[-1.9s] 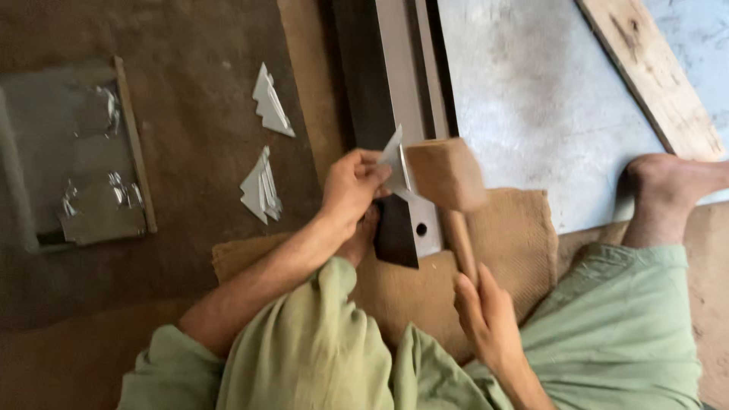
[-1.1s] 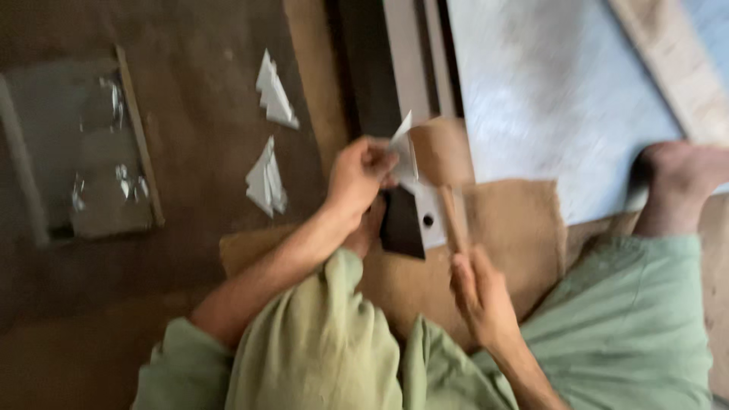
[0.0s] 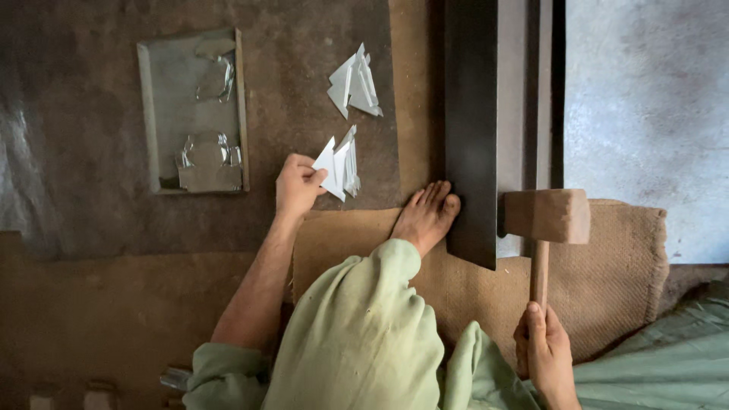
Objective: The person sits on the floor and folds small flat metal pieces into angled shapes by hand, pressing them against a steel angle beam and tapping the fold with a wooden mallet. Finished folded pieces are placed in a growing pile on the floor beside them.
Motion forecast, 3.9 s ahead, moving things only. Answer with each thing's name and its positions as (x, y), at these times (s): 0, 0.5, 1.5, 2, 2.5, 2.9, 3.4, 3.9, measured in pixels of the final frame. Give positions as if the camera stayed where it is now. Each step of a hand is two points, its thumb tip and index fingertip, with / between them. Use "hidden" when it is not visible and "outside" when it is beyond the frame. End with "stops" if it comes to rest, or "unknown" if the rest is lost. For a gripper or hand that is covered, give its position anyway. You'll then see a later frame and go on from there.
wooden mallet: (546, 228) (539, 206) (576, 202) (530, 227) (533, 216) outside (539, 138) (526, 157)
triangular metal piece: (328, 167) (475, 159) (479, 161) (356, 109) (356, 109) (356, 109) hidden hidden
triangular metal piece: hidden hidden hidden hidden (440, 143) (482, 142) (480, 141) (476, 130)
left hand: (324, 170)/(313, 164) (460, 160)/(461, 150) (467, 163)/(468, 155) (328, 159)/(312, 136) (423, 145)/(422, 136) (469, 142)/(468, 133) (466, 143)/(466, 133) (462, 137)/(458, 131)
right hand: (536, 308)/(526, 329) (537, 296)/(525, 317) (541, 276)/(527, 290) (518, 307)/(514, 326) (528, 300)/(520, 319) (601, 323)/(561, 313) (543, 257)/(532, 272) (535, 258)/(527, 277)

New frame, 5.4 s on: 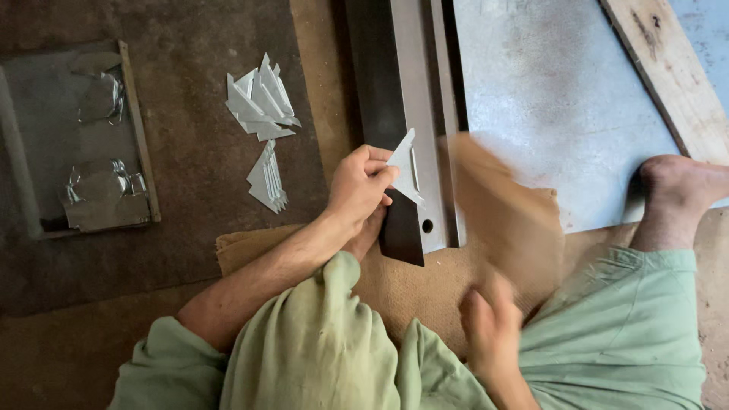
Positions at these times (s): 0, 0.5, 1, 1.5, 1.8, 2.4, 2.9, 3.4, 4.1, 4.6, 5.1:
wooden mallet: (501, 216) (487, 192) (464, 188) (463, 212) (463, 210) (463, 203) (449, 193) (522, 212) (460, 219) stops
triangular metal piece: (404, 166) (404, 167) (352, 124) hidden hidden hidden hidden hidden hidden hidden hidden
triangular metal piece: hidden hidden hidden hidden (283, 180) (395, 169) (403, 168) (404, 172) hidden hidden hidden
left hand: (396, 168)/(394, 161) (393, 170)/(389, 161) (343, 138)/(337, 126) (287, 202)/(270, 172) (291, 198)/(276, 174) (382, 170)/(385, 159) (395, 170)/(396, 162) (396, 173)/(395, 164) (287, 205)/(270, 182) (280, 189)/(269, 174) (285, 182)/(280, 172)
right hand: (475, 292)/(470, 297) (471, 278)/(463, 287) (470, 277)/(464, 294) (469, 293)/(462, 312) (469, 294)/(463, 315) (469, 288)/(460, 309) (477, 286)/(471, 297) (472, 282)/(467, 305) (460, 299)/(457, 317) (459, 299)/(455, 316) (457, 299)/(451, 317)

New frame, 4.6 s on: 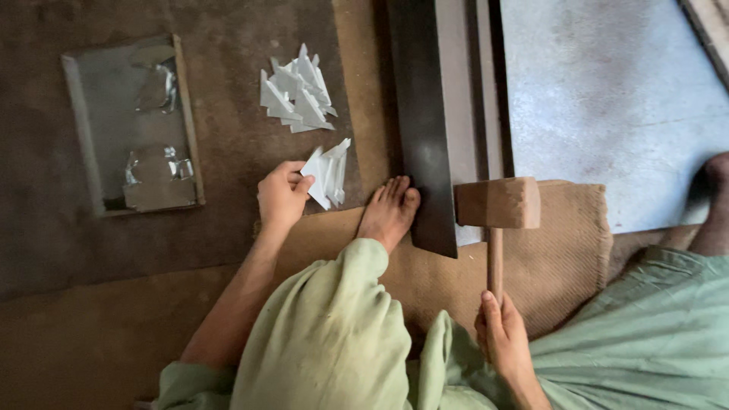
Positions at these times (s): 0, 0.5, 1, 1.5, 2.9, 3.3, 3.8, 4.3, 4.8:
wooden mallet: (497, 214) (498, 216) (570, 193) (599, 210) (493, 224) (503, 204) (520, 171) (529, 178) (532, 212)
triangular metal piece: (314, 177) (324, 169) (440, 155) (437, 155) hidden hidden hidden hidden hidden
triangular metal piece: hidden hidden hidden hidden (379, 141) (438, 162) stops
left hand: (314, 178)/(305, 163) (319, 172)/(315, 162) (430, 156)/(427, 149) (427, 154)/(423, 149) (371, 156)/(362, 148) (432, 176)/(431, 175) (424, 177)/(427, 179) (427, 180)/(432, 174) (428, 162)/(427, 149)
right hand: (490, 296)/(485, 314) (487, 296)/(480, 315) (534, 313)/(508, 318) (517, 278)/(505, 290) (487, 303)/(480, 318) (508, 289)/(498, 301) (516, 264)/(501, 276) (509, 258)/(498, 282) (497, 302)/(501, 310)

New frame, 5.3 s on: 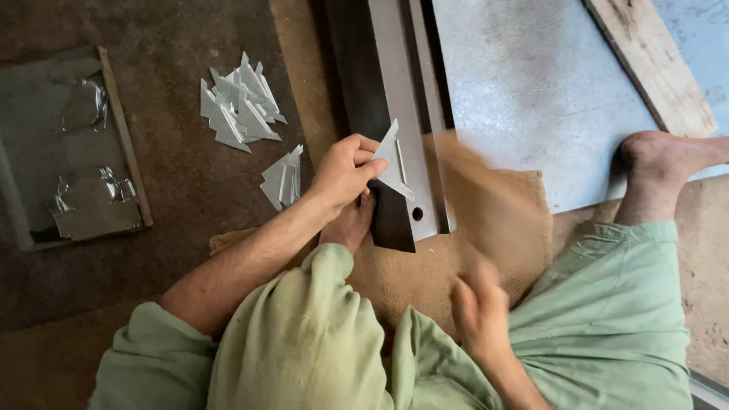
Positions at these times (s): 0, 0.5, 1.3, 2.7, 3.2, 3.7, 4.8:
wooden mallet: (487, 205) (486, 174) (452, 215) (547, 195) (443, 171) (444, 211) (617, 194)
triangular metal piece: hidden hidden hidden (391, 150) (352, 125) hidden hidden
triangular metal piece: hidden hidden hidden hidden hidden (286, 176) (390, 156)
left hand: (385, 162)/(382, 154) (383, 164)/(378, 152) (243, 170)/(219, 151) (379, 151)/(378, 139) (336, 136)/(330, 120) (284, 198)/(268, 176) (379, 161)/(381, 151)
right hand: (461, 284)/(461, 295) (470, 263)/(468, 284) (454, 293)/(453, 309) (475, 268)/(463, 277) (452, 268)/(447, 282) (450, 293)/(447, 309) (515, 301)/(486, 303)

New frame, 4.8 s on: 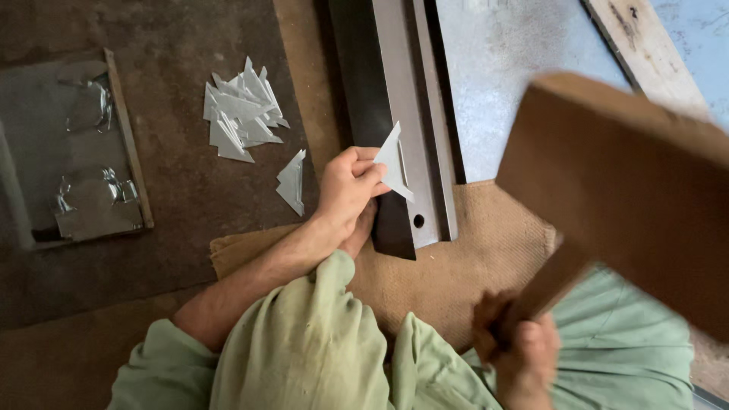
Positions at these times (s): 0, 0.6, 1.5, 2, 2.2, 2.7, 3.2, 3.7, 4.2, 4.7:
wooden mallet: (621, 205) (463, 163) (440, 189) (606, 280) (586, 232) (453, 193) (602, 250) (447, 166) (446, 206) (426, 220)
triangular metal piece: (392, 162) (389, 160) (334, 124) hidden hidden hidden hidden hidden hidden hidden
triangular metal piece: hidden hidden hidden (287, 181) (279, 181) (391, 164) (391, 162) (390, 160) (263, 105) hidden
left hand: (381, 167)/(382, 156) (378, 171)/(377, 158) (320, 135)/(314, 123) (291, 206)/(271, 173) (283, 198)/(264, 179) (380, 166)/(375, 158) (381, 164)/(375, 158) (379, 163)/(373, 155) (256, 120)/(244, 114) (285, 191)/(267, 172)
right hand: (516, 311)/(487, 312) (465, 270)/(456, 283) (452, 274)/(448, 296) (556, 226)/(548, 225) (501, 209)/(496, 206) (439, 288)/(443, 294) (482, 294)/(474, 292) (452, 283)/(453, 298) (449, 296)/(451, 321) (434, 304)/(451, 302)

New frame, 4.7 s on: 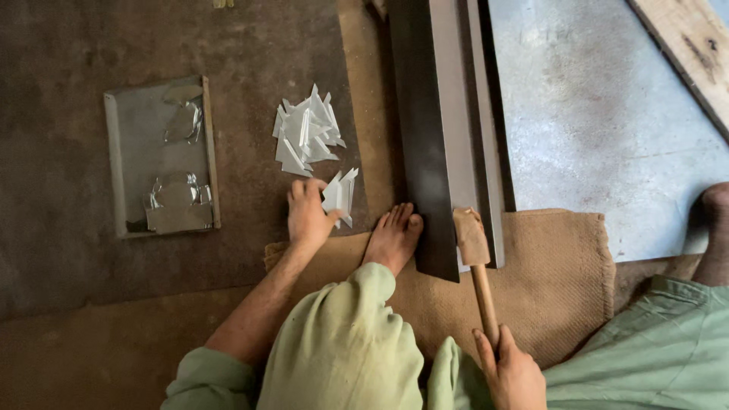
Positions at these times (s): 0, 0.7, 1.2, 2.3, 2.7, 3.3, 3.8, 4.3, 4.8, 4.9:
wooden mallet: (473, 247) (691, 269) (479, 196) (477, 249) (475, 226) (528, 231) (563, 225) (489, 200) (499, 239) (499, 241)
triangular metal piece: (334, 195) (441, 186) (438, 181) hidden hidden hidden hidden hidden hidden hidden
triangular metal piece: hidden hidden hidden (355, 208) (433, 196) (439, 190) (436, 186) (429, 178) (322, 160) (322, 160)
left hand: (338, 207)/(323, 188) (434, 190)/(431, 180) (431, 191)/(427, 182) (355, 211)/(343, 193) (424, 197)/(424, 191) (432, 194)/(431, 190) (432, 194)/(430, 187) (415, 185)/(415, 173) (361, 212)/(360, 189) (361, 210)/(354, 189)
right hand: (477, 335)/(495, 336) (532, 346)/(520, 342) (489, 311)/(491, 331) (473, 329)/(483, 334) (479, 307)/(489, 299) (514, 349)/(510, 346) (515, 315)/(506, 328) (492, 298)/(483, 311) (495, 325)/(496, 341) (496, 327)/(497, 343)

